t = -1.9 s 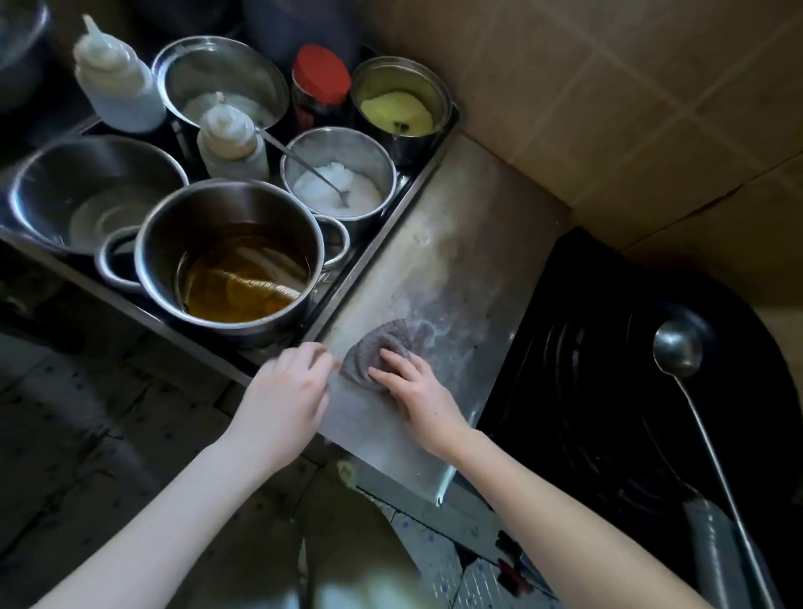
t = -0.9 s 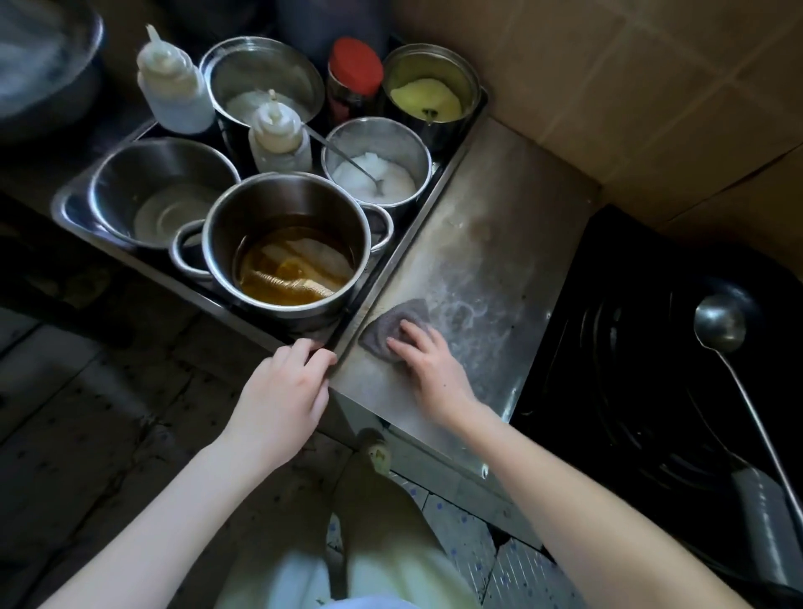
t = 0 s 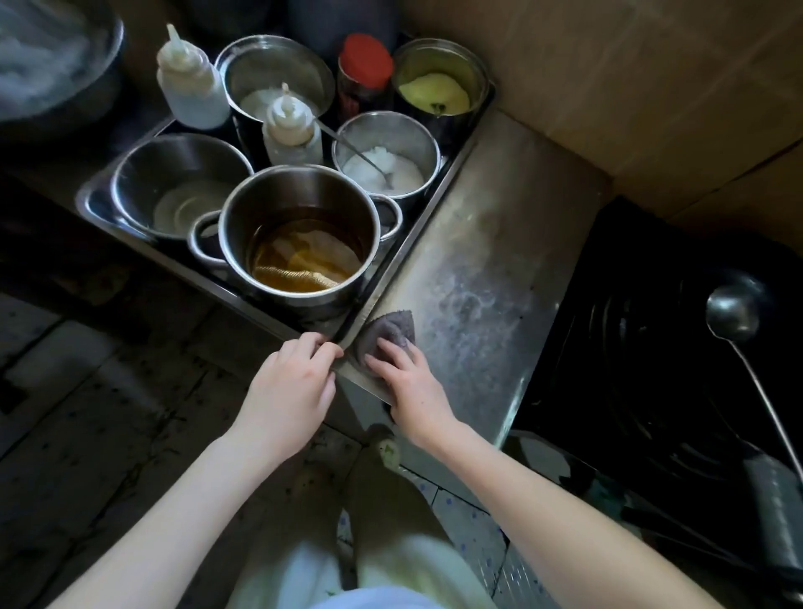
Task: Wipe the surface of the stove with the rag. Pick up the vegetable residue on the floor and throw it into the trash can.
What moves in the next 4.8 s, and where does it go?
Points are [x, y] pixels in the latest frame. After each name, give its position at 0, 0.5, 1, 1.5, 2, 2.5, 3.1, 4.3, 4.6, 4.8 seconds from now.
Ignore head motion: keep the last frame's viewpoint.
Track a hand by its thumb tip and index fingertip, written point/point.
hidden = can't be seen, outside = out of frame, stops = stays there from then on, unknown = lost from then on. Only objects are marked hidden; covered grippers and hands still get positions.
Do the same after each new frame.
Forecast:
gray rag: [384, 335] [457, 294] [472, 345] [415, 331] [418, 369] [454, 404] [482, 429] hidden hidden hidden
left hand: [328, 383]/[334, 360] [354, 375]/[360, 352] [382, 373]/[388, 352] [342, 380]/[351, 357] [340, 391]/[353, 374] [406, 402]/[420, 386] [592, 507]/[614, 490] outside outside outside
right hand: [385, 386]/[365, 355] [468, 321]/[453, 295] [473, 386]/[460, 352] [414, 378]/[398, 331] [442, 415]/[412, 376] [477, 449]/[464, 408] [662, 607]/[666, 562] outside outside outside

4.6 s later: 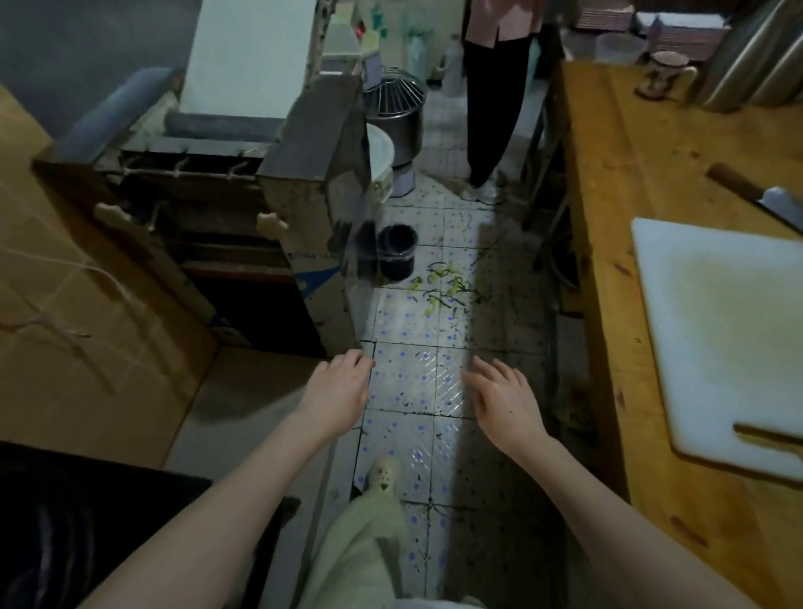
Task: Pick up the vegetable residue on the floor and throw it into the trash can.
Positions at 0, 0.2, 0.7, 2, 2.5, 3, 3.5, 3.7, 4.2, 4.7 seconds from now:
left hand: [364, 378]/[373, 352] [367, 319]/[374, 304] [373, 236]/[380, 225] [423, 206]/[426, 202] [417, 253]/[420, 248] [410, 275]/[412, 270] [411, 282]/[416, 271] [416, 285]/[418, 272] [417, 286]/[421, 277] [413, 286]/[417, 286]
right hand: [477, 391]/[460, 362] [470, 342]/[456, 322] [466, 251]/[459, 243] [473, 216]/[465, 214] [455, 256]/[451, 253] [450, 274]/[444, 269] [445, 270]/[440, 265] [441, 271]/[437, 268] [440, 277]/[437, 267] [431, 280]/[432, 267]

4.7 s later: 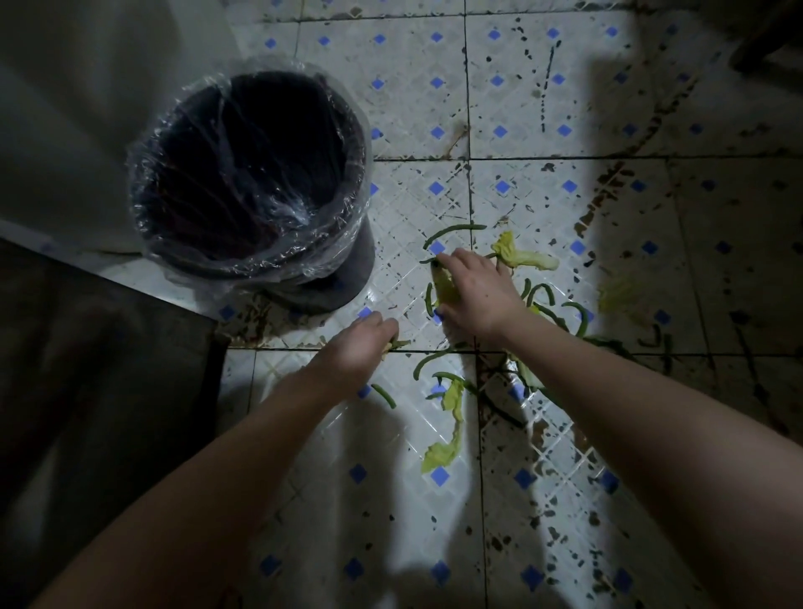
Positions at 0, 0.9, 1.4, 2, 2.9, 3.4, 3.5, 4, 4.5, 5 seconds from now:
small green lettuce scrap: [393, 344] [384, 333] [352, 286] [285, 190] hidden hidden hidden hidden hidden hidden
bunch of lettuce and green strips: [443, 281] [452, 272] [479, 247] [404, 175] hidden hidden hidden hidden hidden hidden
left hand: [371, 346]/[389, 338] [349, 343]/[375, 329] [362, 325]/[385, 287] [228, 232]/[266, 186] [196, 221]/[200, 176] [355, 185]/[349, 152] [389, 193]/[389, 160] [434, 237]/[439, 208] [444, 254]/[444, 226] [446, 259]/[441, 238]
right hand: [437, 306]/[439, 251] [483, 287]/[459, 281] [506, 252]/[478, 245] [437, 172]/[403, 162] [327, 184]/[297, 143] [515, 192]/[492, 154] [548, 202]/[523, 165] [565, 254]/[540, 219] [538, 273]/[518, 257] [533, 283]/[519, 268]

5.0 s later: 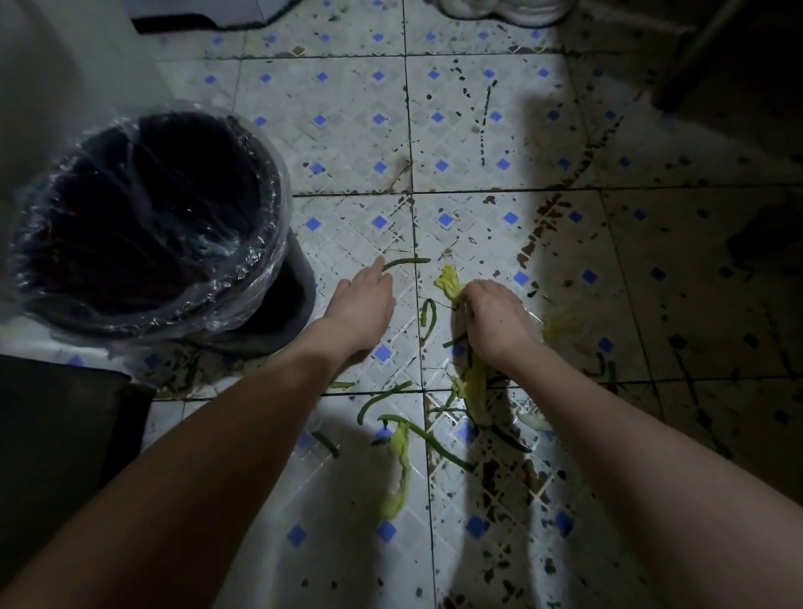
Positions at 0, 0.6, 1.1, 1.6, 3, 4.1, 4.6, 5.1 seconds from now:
curved green vegetable strip: [404, 261] [398, 310] [392, 324] [437, 328] [423, 308] hidden hidden hidden
yellow-green lettuce piece: [449, 283] [458, 303] [451, 325] [490, 310] [510, 278] [210, 184] hidden hidden
left hand: [389, 294]/[385, 273] [356, 309]/[371, 308] [360, 331]/[371, 313] [396, 322]/[424, 292] [371, 305]/[409, 281] [59, 309]/[90, 233] [51, 302]/[82, 233] [253, 313]/[287, 257]
right hand: [477, 317]/[464, 301] [491, 314]/[471, 300] [460, 336]/[467, 330] [508, 318]/[506, 320] [521, 289]/[527, 287] [263, 194]/[232, 175] [249, 236]/[196, 187] [431, 258]/[406, 209]

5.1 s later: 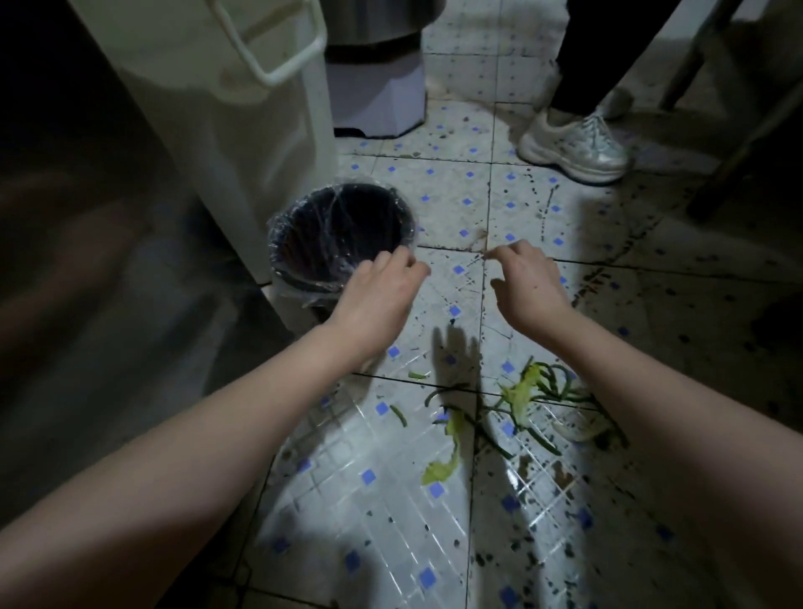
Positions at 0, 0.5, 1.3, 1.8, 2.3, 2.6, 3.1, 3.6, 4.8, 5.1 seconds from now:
hooked green vegetable strip: [444, 390] [444, 390] [444, 390] [451, 389] [459, 386] [435, 390] [416, 417] [412, 402] [415, 344] [422, 277]
long green vegetable strip: [478, 428] [478, 428] [478, 428] [478, 428] [478, 428] [478, 428] [478, 428] [452, 408] [473, 346] [478, 297]
left hand: [400, 285]/[423, 259] [405, 381]/[423, 362] [404, 380]/[426, 367] [407, 389]/[437, 371] [421, 395]/[453, 374] [403, 396]/[428, 376] [389, 413]/[405, 408] [396, 400]/[401, 401] [375, 366]/[395, 351] [380, 285]/[399, 278]
right hand: [502, 277]/[490, 247] [515, 376]/[496, 345] [505, 406]/[492, 389] [523, 408]/[508, 382] [524, 410]/[510, 384] [523, 407]/[507, 384] [493, 408]/[476, 386] [442, 437]/[451, 403] [495, 349]/[479, 339] [496, 299]/[482, 288]

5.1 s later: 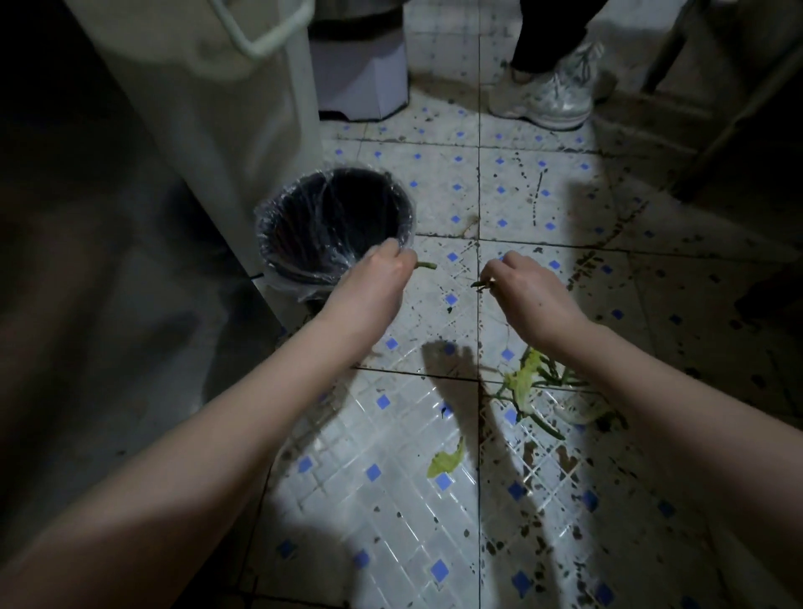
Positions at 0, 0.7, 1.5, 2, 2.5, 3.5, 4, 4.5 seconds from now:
long green vegetable strip: [482, 284] [408, 229] hidden hidden hidden hidden hidden hidden
left hand: [383, 275]/[402, 266] [305, 269]/[331, 237] [315, 264]/[332, 242] [405, 302]/[428, 277] [423, 392]/[440, 375] [426, 408]/[440, 401] [441, 413]/[452, 411] [457, 457]/[448, 448]
right hand: [501, 285]/[486, 275] [427, 220]/[414, 215] [411, 224]/[395, 208] [492, 293]/[474, 268] [534, 375]/[510, 344] [556, 407]/[541, 401] [555, 410]/[541, 398] [546, 406]/[531, 393]

